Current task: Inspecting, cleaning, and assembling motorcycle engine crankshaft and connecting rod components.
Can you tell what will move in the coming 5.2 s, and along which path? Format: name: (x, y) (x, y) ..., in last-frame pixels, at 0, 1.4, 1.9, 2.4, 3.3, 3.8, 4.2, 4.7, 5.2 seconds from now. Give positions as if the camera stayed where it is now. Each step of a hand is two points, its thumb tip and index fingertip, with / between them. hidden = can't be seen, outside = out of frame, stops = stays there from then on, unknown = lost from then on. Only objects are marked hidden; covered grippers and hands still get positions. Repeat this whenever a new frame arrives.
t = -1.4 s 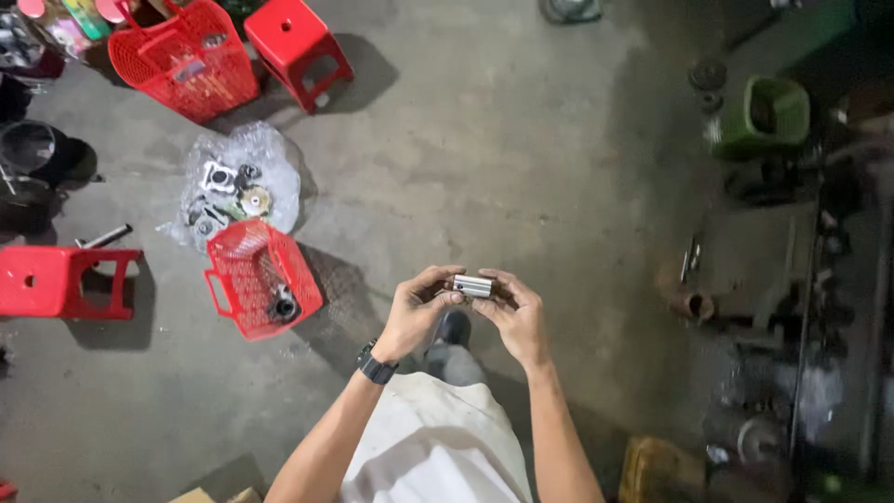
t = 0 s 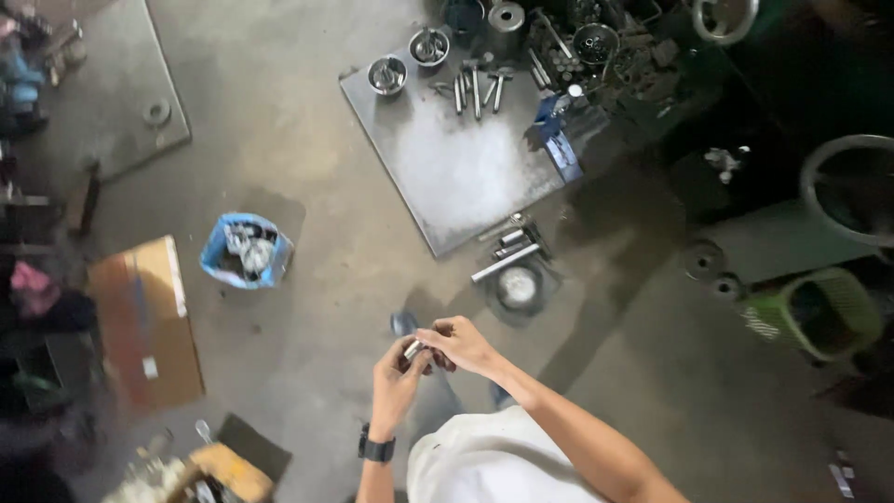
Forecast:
shiny steel crank pin: (415, 349) (391, 195) (374, 167) (359, 141) stops
worn steel crank pin: hidden (365, 161) (365, 161) (375, 156) (398, 146) (402, 143) (402, 148) (402, 150) (405, 156)
left hand: (427, 353)/(425, 340) (381, 201)/(388, 197) (353, 149)/(353, 147) (368, 167)/(368, 164) (389, 147)/(379, 128) (387, 147)/(389, 128) (390, 149)/(391, 135) (390, 152)/(390, 138) (397, 159)/(398, 145)
right hand: (421, 333)/(429, 351) (413, 187)/(417, 192) (392, 184)/(395, 185) (398, 182)/(402, 181) (393, 148)/(392, 138) (397, 144)/(397, 130) (398, 149)/(398, 136) stops

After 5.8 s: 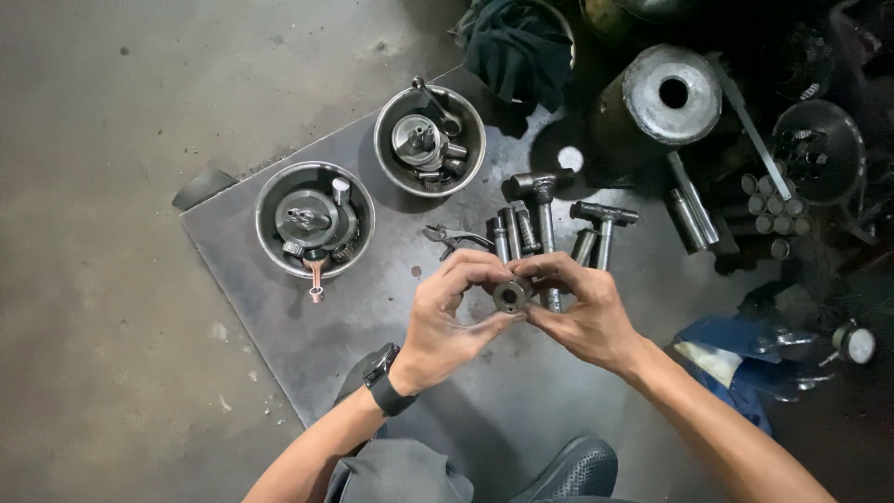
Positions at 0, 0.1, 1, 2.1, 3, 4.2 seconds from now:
worn steel crank pin: (511, 295) (513, 296) (282, 295) (329, 187) stops
large steel hammer: (546, 224) (546, 224) (546, 224) (546, 224) (546, 224) (560, 284)
small steel hammer: (605, 235) (605, 235) (605, 235) (605, 235) (605, 235) (564, 293)
short threaded steel rod: (525, 228) (525, 228) (525, 228) (525, 228) (525, 228) (542, 267)
thick steel drift rod: (501, 242) (501, 242) (501, 242) (501, 242) (501, 242) (534, 280)
dark steel drift rod: (513, 233) (513, 233) (513, 233) (513, 233) (513, 233) (545, 272)
left hand: (515, 319)/(508, 278) (518, 321)/(511, 278) (292, 308)/(291, 286) (433, 247)/(439, 232) (543, 191)/(549, 180) (535, 245)/(551, 228)
right hand: (520, 307)/(518, 266) (518, 307)/(518, 267) (469, 359)/(461, 324) (542, 349)/(532, 333) (659, 344)/(649, 334) (570, 290)/(575, 262)

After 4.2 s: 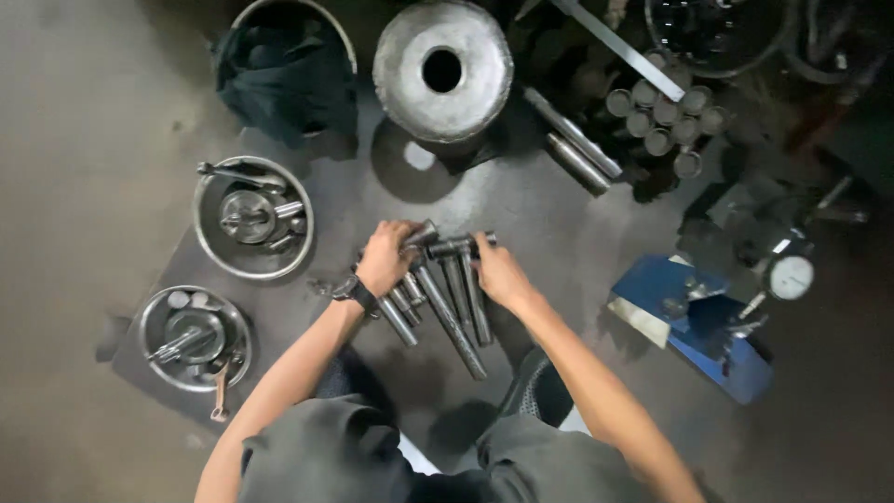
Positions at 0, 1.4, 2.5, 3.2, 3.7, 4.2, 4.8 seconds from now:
dark green rag: (286, 81) (286, 81) (478, 62) (463, 206) (456, 156) (396, 59) (291, 107)
large hollow steel cylinder stand: (441, 75) (419, 150) hidden (390, 179) (387, 193) (404, 210) (379, 232)
large steel hammer: (437, 296) (428, 343) stops
small steel hammer: (469, 279) (465, 316) stops
short threaded steel rod: (412, 286) (375, 343) stops
thick steel drift rod: (395, 319) (317, 380) stops
dark steel drift rod: (404, 305) (321, 361) stops
left hand: (412, 250)/(420, 225) (352, 232)/(339, 207) (279, 193)/(236, 134) (357, 199)/(364, 191) (370, 201)/(378, 180) (380, 225)/(385, 204) (355, 266)/(355, 251)
right hand: (480, 267)/(476, 232) (399, 215)/(384, 122) (436, 80)/(454, 3) (451, 274)/(404, 231) (436, 181)/(421, 126) (287, 117)/(258, 48) (303, 167)/(287, 121)

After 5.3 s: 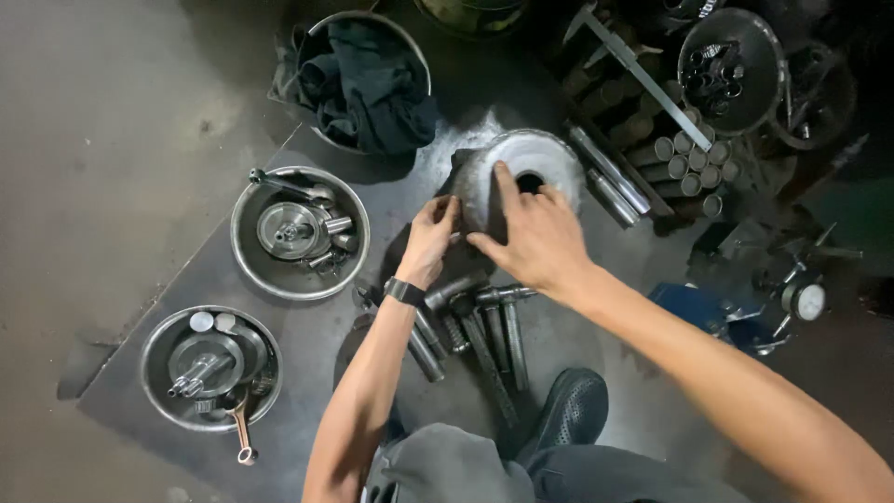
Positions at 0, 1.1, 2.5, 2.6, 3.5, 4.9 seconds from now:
large hollow steel cylinder stand: (520, 184) (593, 188) (578, 188) (581, 189) (555, 187) (509, 192)
left hand: (452, 197)/(458, 195) (467, 231)/(482, 232) (486, 139)/(493, 147) (504, 134)/(508, 132) (455, 213)/(462, 205) (270, 255)/(253, 245)
right hand: (472, 240)/(503, 160) (642, 192)/(644, 151) (620, 190)/(636, 141) (618, 189)/(639, 138) (556, 208)/(603, 126) (468, 299)/(474, 288)

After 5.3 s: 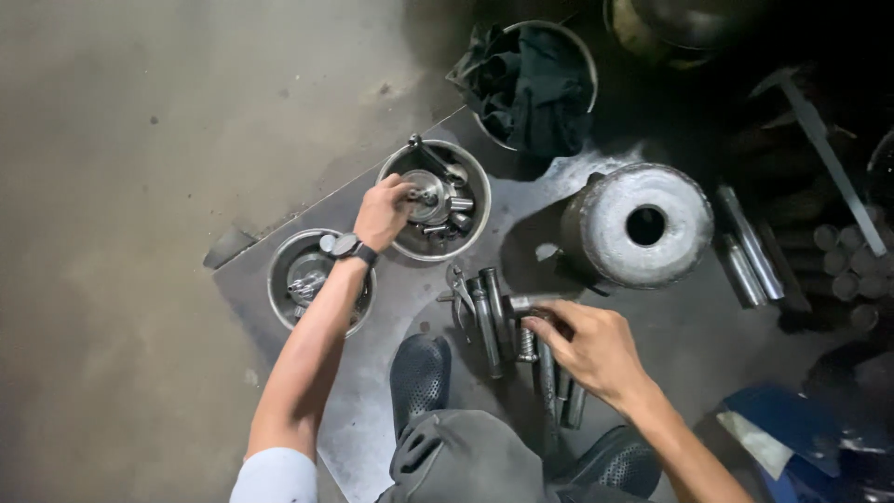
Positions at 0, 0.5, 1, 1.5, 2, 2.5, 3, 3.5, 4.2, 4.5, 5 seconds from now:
large hollow steel cylinder stand: (641, 225) (641, 225) (641, 225) (616, 231) (632, 221) stops
crankshaft half with round web: (425, 198) (556, 243) (733, 250) (630, 246) (628, 246) (628, 246) (631, 228) stops
short threaded steel rod: (527, 340) (527, 340) (527, 340) (527, 340) (527, 340) (527, 340) (527, 340) (527, 340) (527, 340) (510, 338) (500, 368)
small thin marking punch: hidden hidden hidden hidden hidden hidden hidden hidden (609, 248) (587, 219) (633, 204)
left hand: (413, 205)/(417, 188) (542, 254)/(550, 226) (580, 277)/(570, 182) (587, 294)/(568, 212) (592, 265)/(650, 201) (636, 270)/(682, 212) (662, 282)/(698, 255) (662, 276)/(694, 260) (608, 243)/(611, 228) (580, 232)/(588, 217) (630, 211)/(635, 198)
right hand: (531, 327)/(533, 307) (634, 265)/(574, 230) (714, 285)/(788, 218) (628, 283)/(662, 203) (617, 285)/(673, 208) (623, 279)/(690, 216) (750, 345)/(753, 354) (741, 333)/(753, 349) (581, 318)/(593, 301) (507, 382)/(506, 366) (501, 400)/(502, 392)

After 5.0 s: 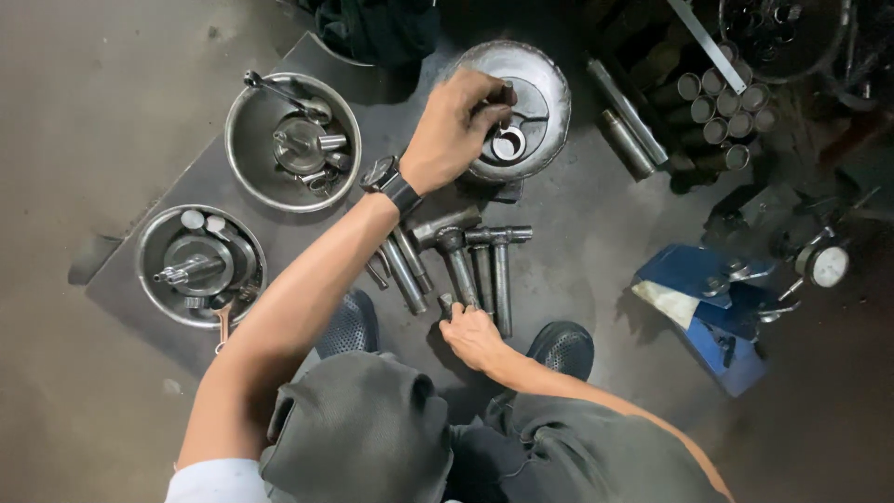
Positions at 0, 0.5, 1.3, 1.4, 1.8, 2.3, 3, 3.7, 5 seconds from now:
short threaded steel rod: (448, 307) (460, 330) (469, 343) (469, 343) (467, 347) (467, 347) (560, 93) (611, 140) (631, 181)
small thin marking punch: (506, 103) (509, 104) (513, 106) (512, 106) (511, 106) (511, 106) (491, 93) (468, 77) (548, 119)
left hand: (504, 112)/(506, 95) (509, 119)/(509, 101) (511, 122)/(507, 105) (511, 122)/(507, 105) (510, 123)/(508, 107) (511, 123)/(511, 110) (492, 146)/(515, 119) (482, 91)/(482, 80) (530, 129)/(540, 99)
right hand: (457, 337)/(455, 329) (475, 347)/(456, 307) (463, 359)/(453, 335) (462, 358)/(453, 334) (462, 361)/(452, 340) (462, 359)/(451, 339) (539, 99)/(558, 80) (597, 127)/(611, 125) (690, 186)/(706, 185)

